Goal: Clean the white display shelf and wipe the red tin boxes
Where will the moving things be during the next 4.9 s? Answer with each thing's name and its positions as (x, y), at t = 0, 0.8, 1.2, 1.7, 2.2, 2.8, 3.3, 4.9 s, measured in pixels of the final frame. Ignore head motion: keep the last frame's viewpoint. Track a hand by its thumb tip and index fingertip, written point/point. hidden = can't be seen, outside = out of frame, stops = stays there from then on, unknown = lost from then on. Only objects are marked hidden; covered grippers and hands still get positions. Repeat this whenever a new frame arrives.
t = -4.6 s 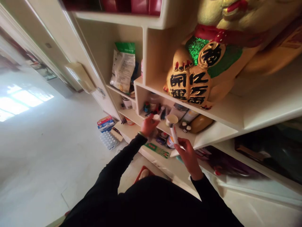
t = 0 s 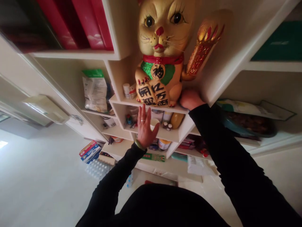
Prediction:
gray cleaning cloth: hidden (172, 106) (152, 108) (177, 106) (180, 107) (146, 131) hidden (169, 141)
left hand: (157, 122)/(151, 107) (147, 117)/(144, 104) (148, 116)/(143, 103) (149, 116)/(145, 102) (152, 130)/(147, 117) (149, 145)/(153, 130) (143, 168)/(149, 162) (131, 138)/(129, 136)
right hand: (182, 97)/(180, 98) (173, 116)/(170, 102) (159, 111)/(151, 105) (179, 115)/(173, 104) (187, 120)/(180, 108) (150, 141)/(148, 131) unknown

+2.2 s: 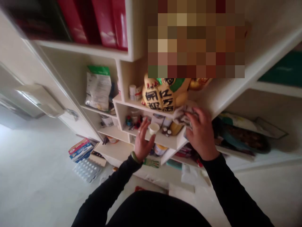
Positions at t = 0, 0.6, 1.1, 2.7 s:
gray cleaning cloth: (184, 114) (146, 135) hidden (167, 146)
left hand: (153, 134)/(150, 121) (150, 150)/(154, 134) (140, 173)/(146, 167) (127, 140)/(126, 138)
right hand: (189, 127)/(184, 115) (150, 145)/(149, 135) unknown

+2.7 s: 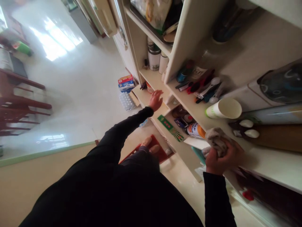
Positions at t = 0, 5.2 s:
red wooden chair: (153, 150) (123, 138)
left hand: (164, 97)/(163, 93) (119, 135)/(120, 135)

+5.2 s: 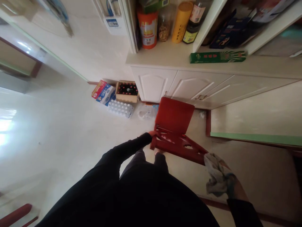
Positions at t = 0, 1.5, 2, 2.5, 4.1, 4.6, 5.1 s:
gray cleaning cloth: hidden hidden (265, 138) (204, 126) (191, 127) (206, 113) (211, 102)
red wooden chair: (174, 131) (160, 128) (158, 128) (157, 136) stops
left hand: (163, 135)/(165, 133) (158, 133)/(155, 128) (188, 145)/(185, 139) (215, 124)/(205, 126) (195, 130)/(193, 128) (212, 114)/(210, 113) (219, 99)/(211, 103)

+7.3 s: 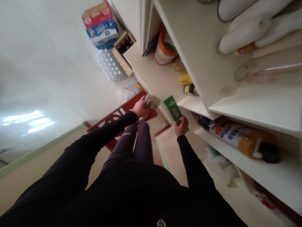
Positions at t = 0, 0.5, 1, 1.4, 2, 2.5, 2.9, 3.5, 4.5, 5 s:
gray cleaning cloth: (152, 102) (130, 100) hidden hidden hidden hidden hidden hidden hidden hidden
long green box: (176, 112) (176, 127) hidden hidden hidden hidden hidden hidden hidden hidden
left hand: (150, 108)/(152, 102) (146, 107)/(139, 105) unknown
right hand: (174, 121)/(182, 115) (178, 141)/(184, 126) unknown

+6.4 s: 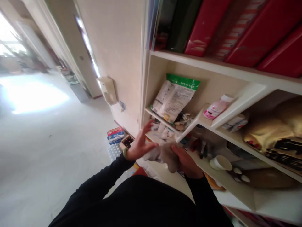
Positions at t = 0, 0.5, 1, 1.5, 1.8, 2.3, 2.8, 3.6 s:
gray cleaning cloth: (163, 155) (165, 148) (218, 125) (236, 65) stops
bunch of blue folders: (158, 22) (158, 22) (158, 22) (158, 22) outside outside outside outside
left hand: (161, 145)/(155, 122) (152, 145)/(153, 137) (228, 182)/(221, 132) (162, 52)/(155, 25) (161, 13)/outside (145, 13)/outside (152, 5)/outside outside

